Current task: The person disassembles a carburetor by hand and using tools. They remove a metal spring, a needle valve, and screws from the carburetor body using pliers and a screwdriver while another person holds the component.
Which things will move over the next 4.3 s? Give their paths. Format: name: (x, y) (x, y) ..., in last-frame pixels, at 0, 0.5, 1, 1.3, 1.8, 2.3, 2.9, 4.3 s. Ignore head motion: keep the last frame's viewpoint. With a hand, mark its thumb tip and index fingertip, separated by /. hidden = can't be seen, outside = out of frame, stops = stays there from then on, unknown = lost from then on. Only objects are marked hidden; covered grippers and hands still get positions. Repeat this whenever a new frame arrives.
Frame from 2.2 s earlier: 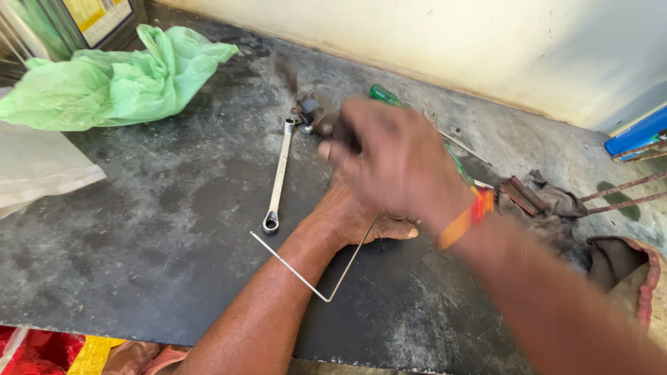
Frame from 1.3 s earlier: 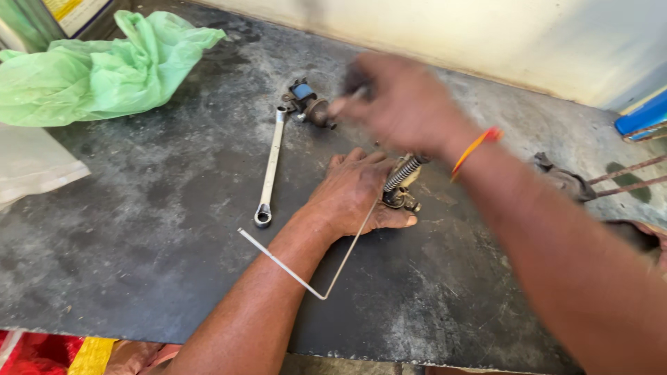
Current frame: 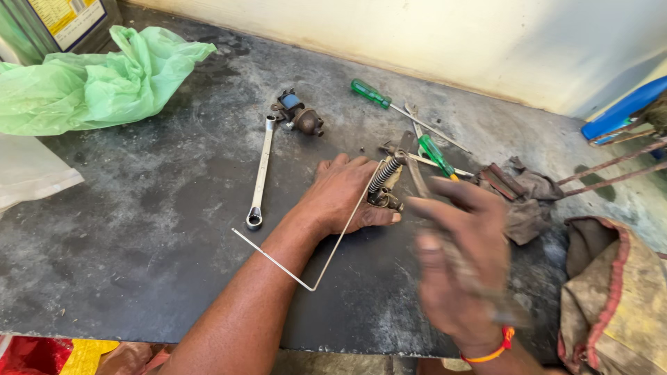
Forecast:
dark ring spanner: (454, 250) (392, 97) (481, 219) (455, 150) (317, 186) (448, 140) (403, 264) (382, 74)
left hand: (393, 226)/(385, 177) (393, 227)/(381, 177) (390, 233)/(378, 180) (391, 228)/(383, 173) (389, 230)/(394, 159) (392, 226)/(382, 178) (384, 218)/(387, 171) (395, 223)/(379, 174)
right hand: (418, 227)/(416, 199) (376, 83)/(374, 91) (477, 200)/(470, 178) (462, 135)/(441, 138) (307, 186)/(331, 169) (457, 122)/(445, 123) (370, 248)/(375, 236) (367, 13)/(356, 59)

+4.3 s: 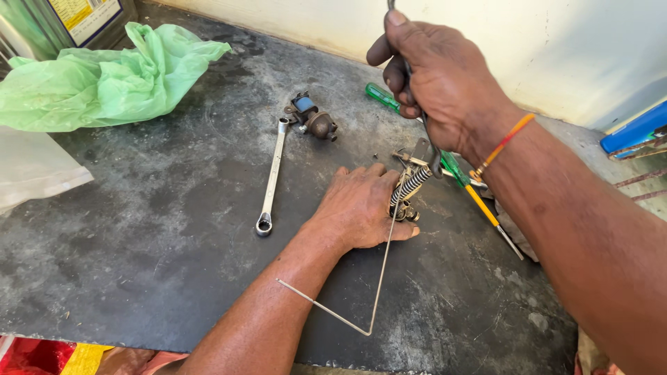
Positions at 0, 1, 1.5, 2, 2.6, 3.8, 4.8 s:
dark ring spanner: (410, 83) (396, 87) (416, 94) (454, 245) (491, 232) (479, 238) (479, 238)
metal coil spring with cap: (413, 183) (413, 183) (413, 183) (413, 183) (413, 183) (407, 199) (406, 199)
right hand: (397, 17)/(381, 66) (381, 64)/(376, 62) (390, 66)/(391, 53) (420, 317)/(424, 300) (425, 240)/(442, 227) (426, 188)/(462, 206) (417, 190)/(469, 208)

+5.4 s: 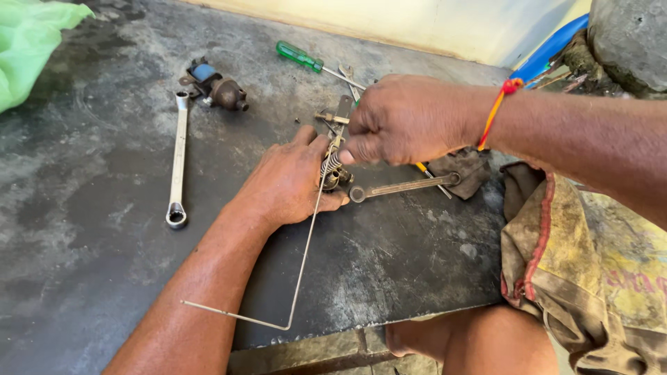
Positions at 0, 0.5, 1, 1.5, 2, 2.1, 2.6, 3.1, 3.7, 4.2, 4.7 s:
metal coil spring with cap: (333, 161) (339, 154) (336, 152) (333, 156) (341, 148) (338, 150) (334, 154) (332, 157) (337, 148) stops
right hand: (344, 159)/(374, 151) (344, 166)/(353, 143) (339, 164)/(349, 130) (348, 150)/(367, 132) (353, 155)/(352, 136) (353, 157)/(355, 129) (353, 154)/(358, 132) (350, 156)/(359, 129) (356, 151)/(346, 133) (352, 160)/(345, 135) (353, 153)/(344, 133)

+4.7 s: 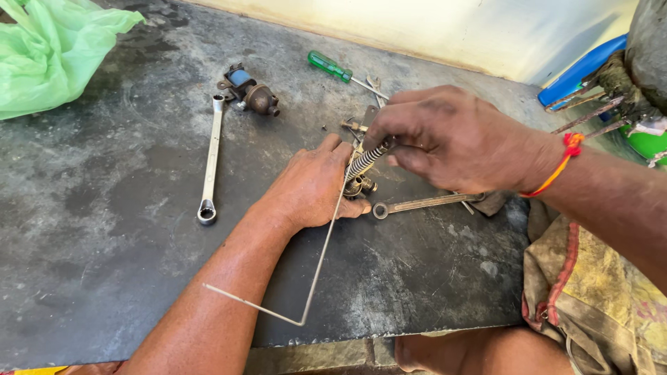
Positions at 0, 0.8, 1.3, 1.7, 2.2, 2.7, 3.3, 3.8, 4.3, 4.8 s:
carburetor body with bent wire rod: (360, 182) (358, 183) (353, 183) (359, 174) (357, 176) (362, 175) (369, 166) (383, 152) stops
metal coil spring with cap: (368, 158) (366, 160) (355, 164) (432, 99) (397, 158) (398, 146) stops
left hand: (364, 213)/(349, 161) (364, 215)/(349, 162) (364, 213)/(349, 156) (361, 211)/(343, 156) (360, 217)/(347, 156) (367, 222)/(353, 163) (376, 208)/(362, 145) (380, 168)/(363, 139) (377, 166)/(362, 144) (362, 155)/(367, 146)
right hand: (387, 165)/(378, 146) (385, 162)/(381, 145) (378, 159)/(384, 136) (462, 90)/(461, 76) (413, 167)/(416, 160) (391, 163)/(397, 138) (402, 138)/(401, 138) (425, 132)/(422, 134) (418, 138)/(416, 136) (406, 154)/(407, 123)

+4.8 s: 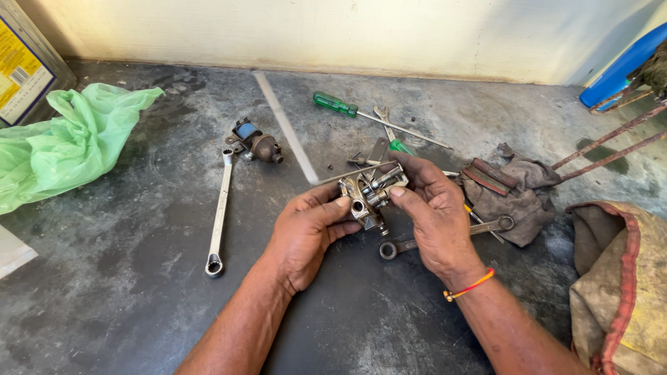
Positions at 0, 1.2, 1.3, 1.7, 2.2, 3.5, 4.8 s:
carburetor body with bent wire rod: (370, 194) (393, 192) (402, 187) (397, 183) (363, 193) (357, 188) (357, 188)
steel needle valve pin: hidden (359, 202) (358, 199) (331, 182) (319, 168) (441, 214) (421, 202)
left hand: (347, 197)/(358, 183) (352, 217)/(350, 207) (345, 212)/(345, 204) (307, 192)/(311, 188) (320, 199)/(334, 194) (398, 242)/(391, 212) (386, 231)/(401, 219)
right hand: (394, 190)/(394, 157) (424, 170)/(419, 158) (435, 165)/(431, 156) (430, 161)/(430, 148) (376, 179)/(382, 161) (423, 231)/(422, 212) (413, 224)/(414, 206)

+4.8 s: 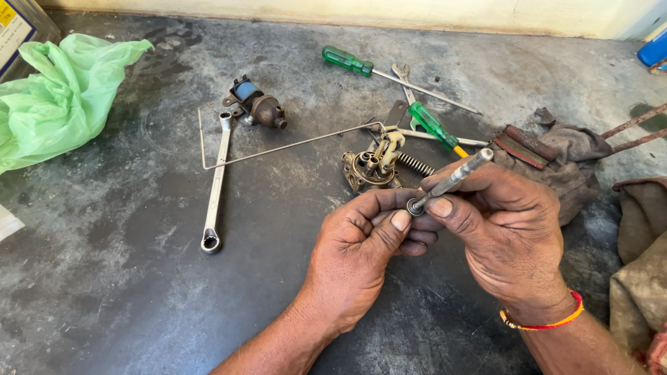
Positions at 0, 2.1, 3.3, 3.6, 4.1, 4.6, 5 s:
steel needle valve pin: (450, 181) (326, 211) (303, 221) (300, 225) (294, 225) (307, 227) (303, 215)
small grey-brown rag: (563, 161) hidden (377, 215) (359, 217) (374, 213) (373, 220) (375, 227)
left hand: (405, 214)/(423, 200) (325, 195)/(332, 174) (296, 211)/(315, 195) (295, 212)/(314, 197) (294, 216)/(313, 199) (311, 208)/(324, 174) (304, 200)/(316, 166)

